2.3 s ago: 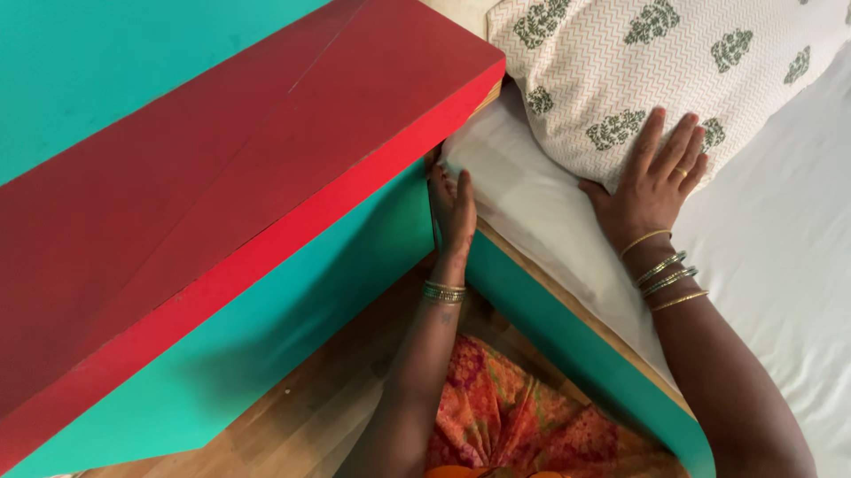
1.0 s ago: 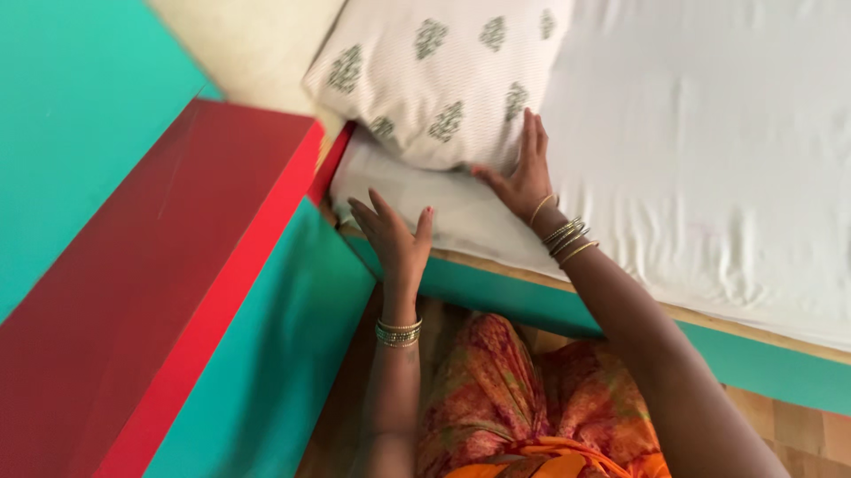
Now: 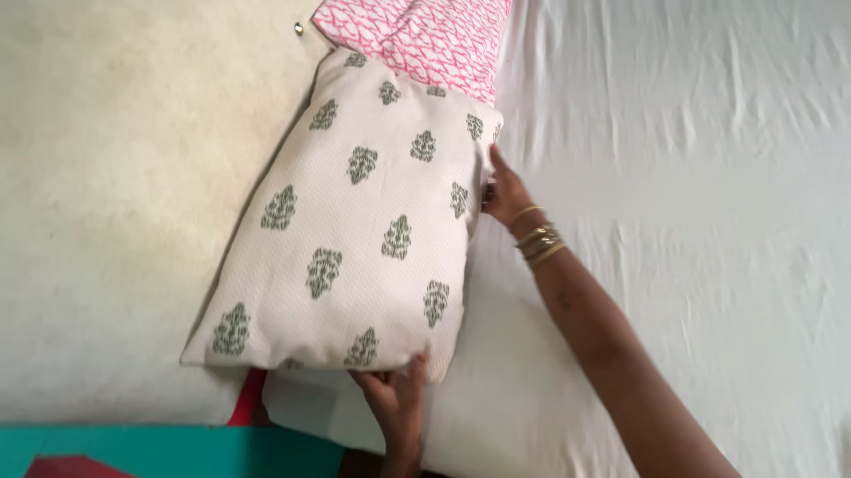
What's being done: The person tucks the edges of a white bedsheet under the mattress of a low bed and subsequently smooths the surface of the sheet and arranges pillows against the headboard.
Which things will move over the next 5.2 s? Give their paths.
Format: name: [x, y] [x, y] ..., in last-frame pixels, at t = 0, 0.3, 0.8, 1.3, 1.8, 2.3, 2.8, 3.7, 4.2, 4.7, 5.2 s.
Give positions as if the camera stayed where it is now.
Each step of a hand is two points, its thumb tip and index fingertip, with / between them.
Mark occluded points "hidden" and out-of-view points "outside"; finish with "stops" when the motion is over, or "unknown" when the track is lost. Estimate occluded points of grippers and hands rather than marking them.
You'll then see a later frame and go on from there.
white pillow with green motifs: [366, 219] [352, 212] [362, 215] [363, 230] [381, 214] [368, 224] [376, 229] [375, 209] [380, 219] [382, 208] [377, 207]
left hand: [426, 358]/[348, 344] [422, 353]/[355, 338] [386, 368]/[348, 349] [361, 393]/[315, 379] [400, 75]/[372, 53] [340, 81]/[321, 72] [419, 128]/[397, 101] [402, 211]/[365, 169] [469, 369]/[464, 320] [446, 362]/[461, 316] [477, 374]/[488, 334]
right hand: [491, 143]/[476, 159] [441, 141]/[435, 145] [471, 102]/[478, 124] [455, 116]/[478, 132] [471, 126]/[491, 109] [454, 141]/[470, 129] [420, 162]/[434, 131] [411, 255]/[445, 209] [449, 227]/[461, 229] [480, 180]/[490, 195] [493, 130]/[505, 148]

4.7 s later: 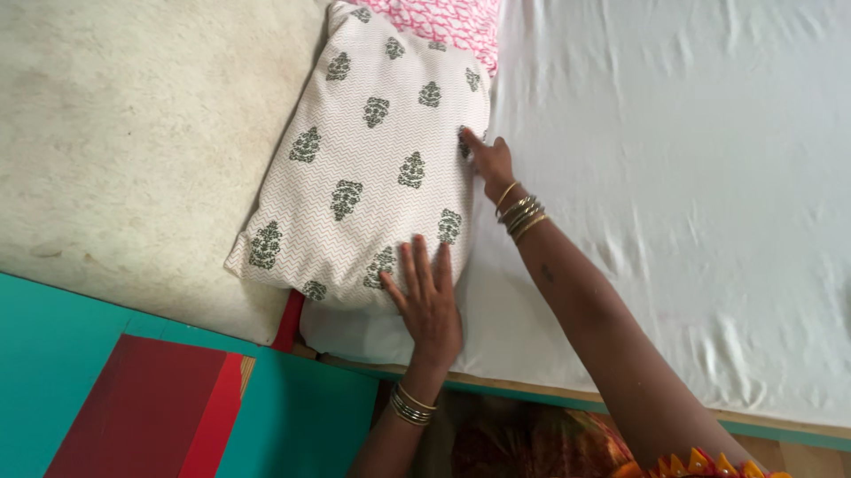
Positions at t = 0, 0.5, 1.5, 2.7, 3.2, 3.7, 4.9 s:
white pillow with green motifs: [375, 159] [378, 168] [357, 146] [324, 188] [344, 182] [365, 204] [369, 185]
left hand: [434, 285]/[443, 244] [459, 292]/[466, 257] [496, 302]/[485, 276] [311, 291]/[290, 272] [373, 329]/[313, 330] [437, 359]/[354, 357] [522, 234]/[482, 186]
right hand: [464, 132]/[476, 147] [479, 87]/[492, 105] [444, 155]/[442, 169] [393, 265]/[387, 260] [446, 256]/[460, 242] [475, 211]/[475, 217] [468, 81]/[475, 96]

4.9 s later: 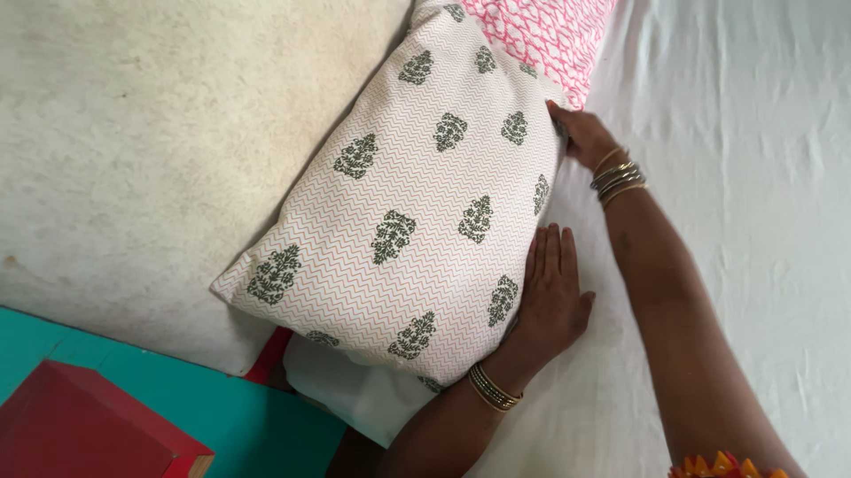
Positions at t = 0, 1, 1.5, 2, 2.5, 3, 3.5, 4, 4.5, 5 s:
white pillow with green motifs: [425, 193] [408, 206] [418, 197] [418, 195] [419, 191] [425, 192] [433, 188] stops
pink patterned pillow: [545, 29] [545, 29] [545, 29] [545, 29] [545, 29] [545, 29] [545, 29] [554, 68] [566, 63] [582, 33]
left hand: [591, 295]/[562, 230] [593, 293]/[580, 257] [603, 294]/[595, 252] [599, 291]/[591, 249] [592, 291]/[585, 257] [594, 297]/[582, 265] [590, 291]/[580, 258] [608, 313]/[598, 275] [618, 316]/[606, 277] [599, 304]/[592, 286]
right hand: [550, 103]/[549, 120] [378, 170]/[395, 109] [395, 120]/[410, 66] [403, 101]/[405, 59] [486, 106]/[511, 83] [481, 139]/[517, 101] [570, 79]/[567, 68] [601, 66]/[553, 88] [630, 54]/[596, 79] [615, 85]/[609, 87]

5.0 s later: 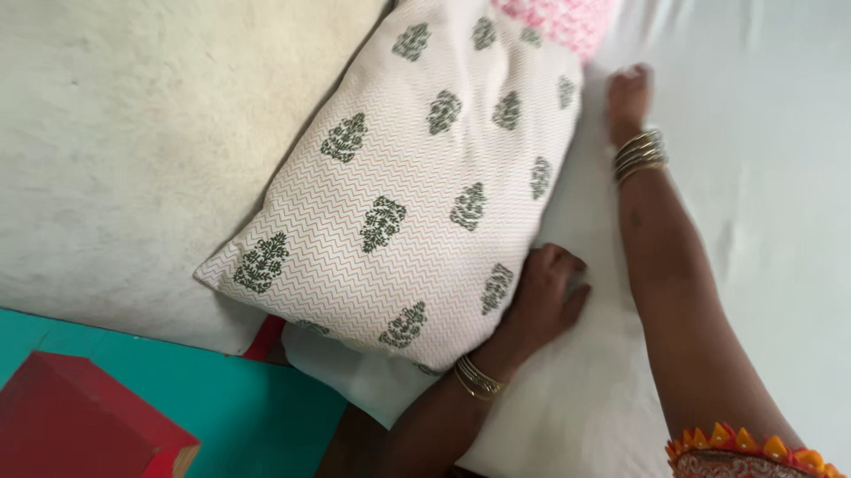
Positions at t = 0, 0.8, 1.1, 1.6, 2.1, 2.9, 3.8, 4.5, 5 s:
white bedsheet: [758, 206] [758, 206] [758, 206] [758, 206] [758, 206] [758, 206] [703, 473] outside [672, 449]
left hand: [583, 292]/[578, 273] [532, 400]/[531, 357] [497, 437]/[510, 393] [471, 446]/[489, 402] [458, 437]/[477, 399] [388, 429]/[404, 406] outside outside outside/[520, 465]
right hand: [632, 54]/[624, 56] outside outside outside outside outside outside outside outside

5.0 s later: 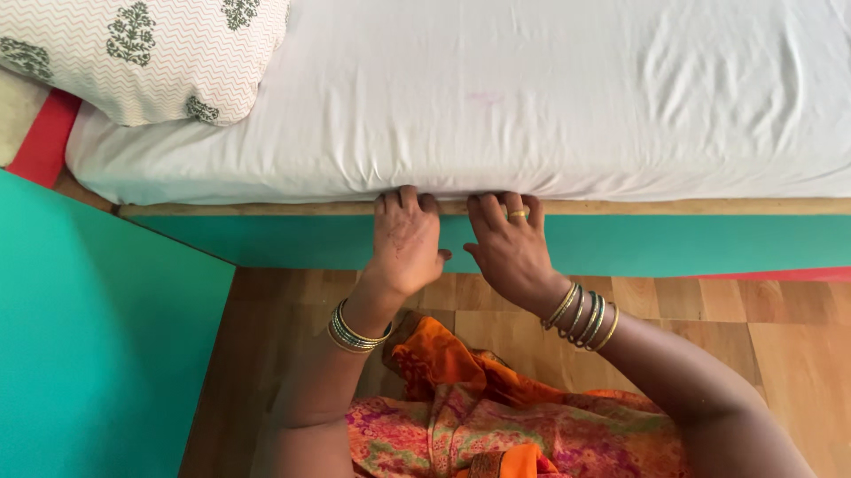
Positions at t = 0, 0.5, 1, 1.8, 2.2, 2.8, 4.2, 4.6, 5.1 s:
white bedsheet: [519, 93] [512, 71] [495, 93] [479, 69] [526, 63] [556, 48] [554, 25] [579, 0] [529, 14]
left hand: [445, 253]/[421, 207] [383, 255]/[355, 199] [366, 245]/[346, 213] [276, 227]/[253, 189] [289, 233]/[252, 188] [537, 280]/[559, 209] [698, 269]/[732, 205] [652, 283]/[685, 194] [607, 267]/[595, 203]
right hand: [469, 249]/[472, 198] [476, 268]/[475, 205] [396, 259]/[390, 203] [467, 252]/[461, 207] [458, 268]/[447, 201] [623, 269]/[656, 219] [748, 256]/[816, 236] [684, 261]/[767, 230] [603, 252]/[655, 219]

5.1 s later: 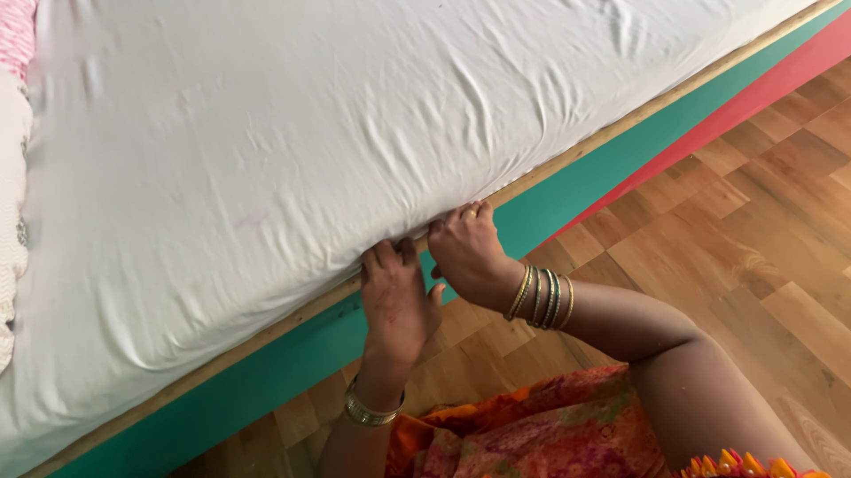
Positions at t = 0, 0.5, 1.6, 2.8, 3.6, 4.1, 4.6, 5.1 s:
white bedsheet: [293, 133] [323, 124] [314, 117] [303, 113] [321, 115] [317, 115] [317, 129] [322, 118]
left hand: [446, 286]/[406, 245] [432, 303]/[400, 235] [425, 305]/[387, 245] [463, 285]/[431, 227] [508, 255]/[483, 195] [457, 282]/[432, 226] [459, 270]/[442, 221] [428, 285]/[388, 238]
right hand: [440, 277]/[456, 233] [451, 286]/[451, 219] [436, 295]/[409, 229] [462, 266]/[455, 209] [492, 227]/[515, 180] [449, 262]/[444, 209] [446, 247]/[455, 215] [423, 287]/[410, 230]

